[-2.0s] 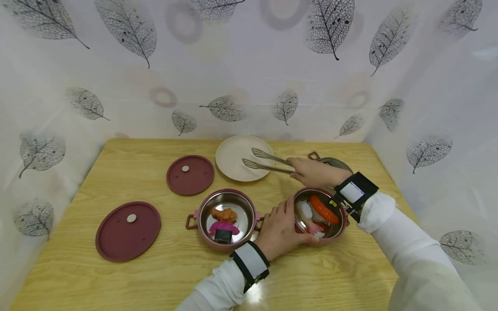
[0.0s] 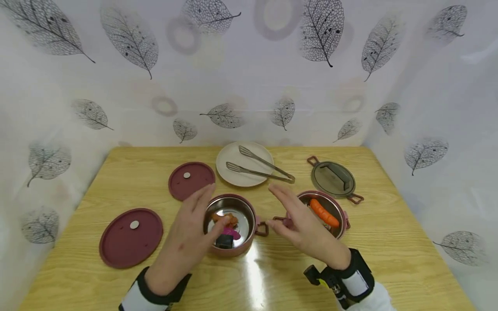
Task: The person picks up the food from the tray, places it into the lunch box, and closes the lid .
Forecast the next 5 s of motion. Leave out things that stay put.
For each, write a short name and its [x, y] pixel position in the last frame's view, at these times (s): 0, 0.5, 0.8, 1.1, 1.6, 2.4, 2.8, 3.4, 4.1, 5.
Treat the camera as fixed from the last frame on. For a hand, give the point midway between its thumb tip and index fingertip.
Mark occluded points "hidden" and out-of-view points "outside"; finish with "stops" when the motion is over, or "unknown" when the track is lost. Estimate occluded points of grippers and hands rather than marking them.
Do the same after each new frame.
maroon round lid with white valve: [131, 238] [131, 238] [135, 233] [135, 231] [149, 220] [218, 211] [234, 217] [235, 218] [230, 219] [230, 222]
left hand: [221, 202] [143, 210] [140, 221] [142, 225] [155, 212] [225, 208] [241, 215] [242, 217] [237, 218] [235, 220]
right hand: [268, 204] [252, 217] [247, 221] [245, 224] [248, 223] [254, 224] [256, 221] [249, 215] [231, 207] [227, 195]

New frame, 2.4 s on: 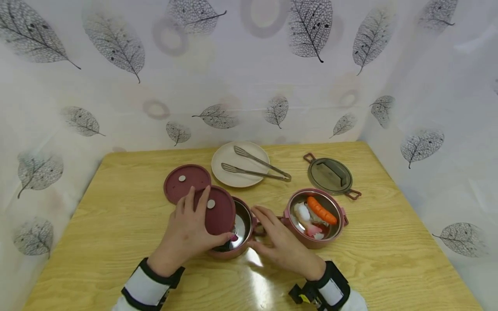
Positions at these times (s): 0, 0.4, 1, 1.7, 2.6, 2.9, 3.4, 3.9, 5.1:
maroon round lid with white valve: [211, 214] [228, 220] [229, 221] [224, 221] [225, 225] [224, 224] [221, 224] [218, 222] [216, 224]
left hand: [219, 210] [236, 217] [237, 219] [232, 220] [229, 223] [228, 225] [227, 224] [226, 223] [223, 216]
right hand: [249, 225] [251, 223] [243, 217] [225, 209] [221, 197] [222, 197] [222, 200] [212, 207] [213, 208]

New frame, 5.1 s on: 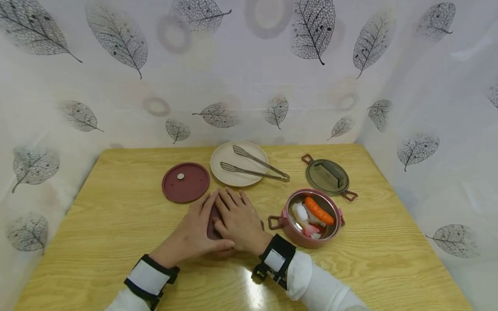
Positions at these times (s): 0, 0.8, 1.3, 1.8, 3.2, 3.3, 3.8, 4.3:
maroon round lid with white valve: [186, 182] [188, 180] [188, 180] [183, 181] [288, 207] [296, 209] [315, 216] [313, 215]
left hand: [223, 214] [193, 182] [189, 182] [183, 179] [296, 212] [303, 214] [319, 219] [318, 217]

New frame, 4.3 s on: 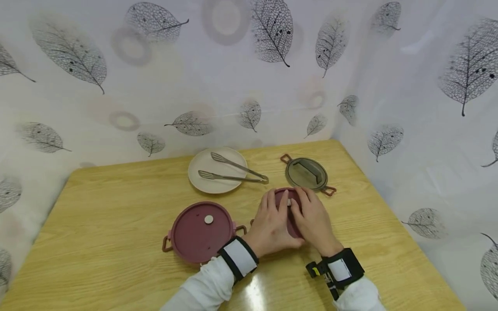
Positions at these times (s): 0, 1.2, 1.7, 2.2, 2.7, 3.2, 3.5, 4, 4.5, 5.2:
left hand: [295, 216] [294, 215] [296, 213] [301, 214] [298, 214] [299, 213] [298, 215] [297, 214] [285, 216] [283, 208]
right hand: [294, 195] [292, 193] [287, 192] [292, 193] [291, 192] [290, 191] [290, 191] [300, 206] [304, 219] [309, 215]

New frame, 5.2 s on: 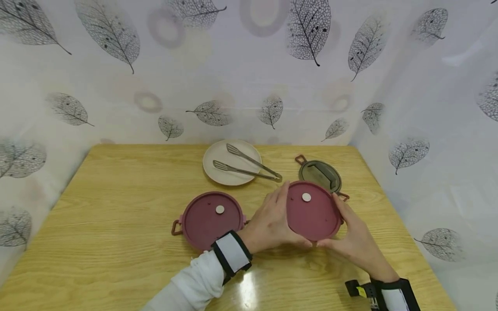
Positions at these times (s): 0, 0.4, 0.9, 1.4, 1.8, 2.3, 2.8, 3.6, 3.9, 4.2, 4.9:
maroon round lid with white valve: [312, 211] [296, 202] [261, 193] [226, 202] [215, 209] [209, 209] [209, 210] [212, 211] stops
pink steel-lined lunch box bowl: [311, 218] [296, 210] [261, 202] [225, 211] [214, 218] [209, 218] [209, 219] [211, 220] stops
left hand: [300, 209] [287, 203] [256, 197] [221, 206] [207, 212] [197, 214] [196, 217] [181, 221] [183, 222] [171, 200] [184, 195]
right hand: [325, 219] [311, 211] [276, 202] [241, 209] [230, 214] [226, 214] [226, 216] [241, 217] [243, 220] [248, 200] [235, 195]

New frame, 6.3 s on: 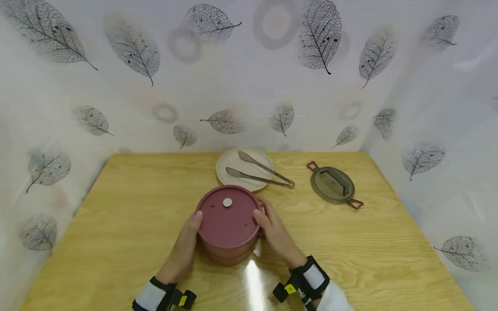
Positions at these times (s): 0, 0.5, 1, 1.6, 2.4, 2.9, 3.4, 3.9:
right hand: [253, 203] [254, 207] [253, 203] [255, 201] [309, 192] [334, 187] [338, 192] [334, 192]

